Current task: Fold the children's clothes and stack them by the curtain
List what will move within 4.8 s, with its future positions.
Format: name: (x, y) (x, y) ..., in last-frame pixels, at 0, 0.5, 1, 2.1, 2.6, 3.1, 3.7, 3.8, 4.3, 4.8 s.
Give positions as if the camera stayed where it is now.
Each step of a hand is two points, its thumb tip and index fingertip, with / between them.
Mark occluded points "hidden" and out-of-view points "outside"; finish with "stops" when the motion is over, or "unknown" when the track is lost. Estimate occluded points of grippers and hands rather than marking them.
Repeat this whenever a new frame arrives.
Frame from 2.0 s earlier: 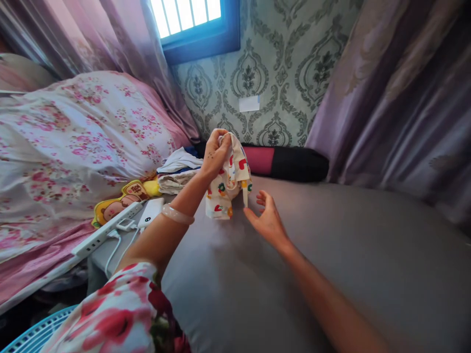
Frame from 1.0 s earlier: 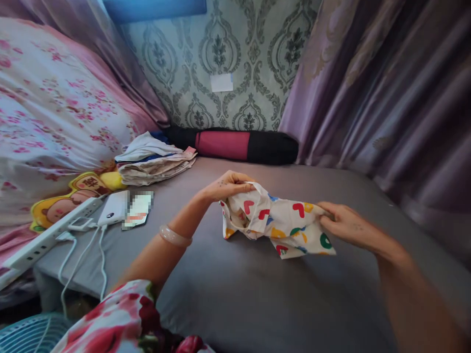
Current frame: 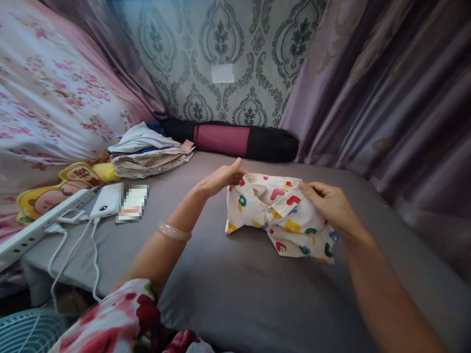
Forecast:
white child's shirt with colorful print: (278, 215) (285, 215) (277, 212) (251, 164) (255, 135) (256, 153) (252, 136) (250, 133) (238, 156) (246, 231)
left hand: (243, 161)/(253, 182) (253, 182)/(251, 187) (241, 172)/(240, 170) (192, 57)/(197, 67) unknown
right hand: (301, 185)/(296, 191) (307, 187)/(304, 190) (305, 198)/(309, 201) (319, 73)/(316, 81) (314, 83)/(310, 90) (308, 83)/(303, 87) (318, 87)/(310, 87) (325, 85)/(315, 85) (434, 32)/(397, 43) (304, 140)/(300, 143)

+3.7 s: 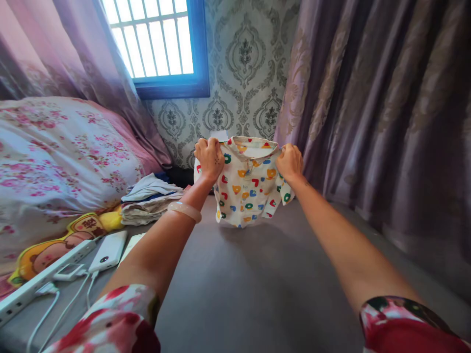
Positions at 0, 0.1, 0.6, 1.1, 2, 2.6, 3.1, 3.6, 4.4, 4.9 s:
white child's shirt with colorful print: (245, 182) (243, 181) (237, 201) (248, 268) (248, 260) (249, 255) (245, 253) (246, 252) (245, 251) (248, 247)
left hand: (218, 145)/(219, 144) (218, 145)/(219, 144) (188, 131)/(191, 131) (213, 182)/(214, 183) (225, 207)/(227, 207) (230, 206)/(229, 207) (216, 205)/(211, 208) (214, 209)/(208, 211) (213, 214)/(204, 218) unknown
right hand: (284, 150)/(279, 149) (287, 150)/(282, 149) (317, 144)/(309, 142) (282, 184)/(281, 186) (269, 210)/(268, 212) (267, 209)/(267, 211) (277, 212)/(277, 213) (279, 211)/(285, 215) (295, 220)/(299, 223) (285, 238)/(291, 247)

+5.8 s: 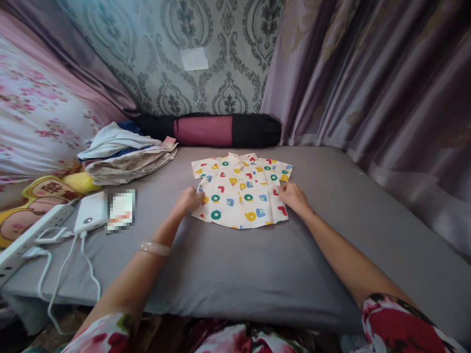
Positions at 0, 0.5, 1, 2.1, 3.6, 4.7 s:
left hand: (203, 193)/(198, 197) (201, 202)/(195, 205) (200, 202)/(193, 204) (268, 165)/(263, 160) (277, 153)/(274, 156) unknown
right hand: (278, 188)/(280, 191) (283, 205)/(284, 210) (288, 203)/(288, 206) (286, 209)/(281, 207) (283, 208)/(286, 195) (265, 217)/(263, 210)

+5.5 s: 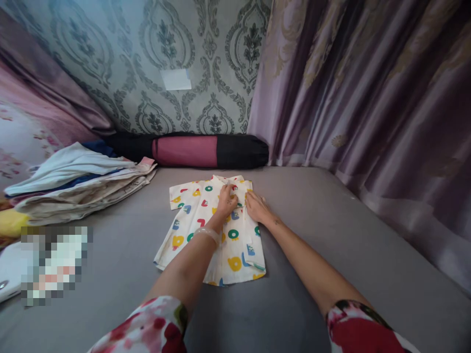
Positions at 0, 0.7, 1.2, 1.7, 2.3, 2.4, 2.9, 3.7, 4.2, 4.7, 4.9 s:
left hand: (234, 196)/(236, 186) (234, 198)/(239, 184) (243, 202)/(249, 193) (242, 193)/(242, 199) (228, 188)/(231, 190) (228, 189)/(231, 190) (225, 193)/(229, 190) (205, 227)/(202, 223) (196, 241)/(192, 228) (207, 250)/(190, 225) (205, 247)/(190, 226)
right hand: (246, 200)/(244, 196) (245, 188)/(245, 185) (249, 186)/(245, 183) (250, 188)/(245, 182) (232, 186)/(239, 180) (233, 188)/(240, 180) (233, 187)/(239, 181) (230, 201)/(236, 192) (230, 227)/(235, 210) (231, 237)/(234, 223) (230, 206)/(232, 209)

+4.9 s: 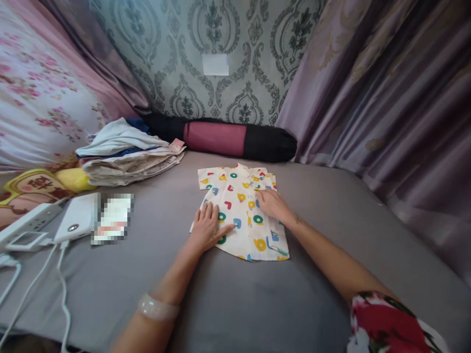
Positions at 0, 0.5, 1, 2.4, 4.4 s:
white child's shirt with colorful print: (239, 211) (239, 211) (239, 211) (236, 207) (249, 213)
left hand: (233, 227)/(218, 207) (234, 232)/(221, 208) (230, 221)/(220, 206) (201, 214)/(196, 216) (228, 225)/(231, 220)
right hand: (257, 194)/(257, 197) (253, 175)/(261, 171) (234, 175)/(237, 168) (200, 185)/(200, 180) (240, 181)/(253, 167)

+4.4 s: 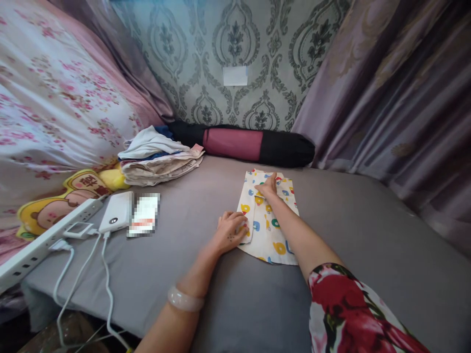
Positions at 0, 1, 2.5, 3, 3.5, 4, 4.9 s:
right hand: (256, 185)/(269, 172) (256, 189)/(249, 183) (243, 178)/(247, 173) (248, 178)/(251, 173) (253, 176)/(257, 171) (261, 180)/(265, 176) (273, 181)/(278, 177)

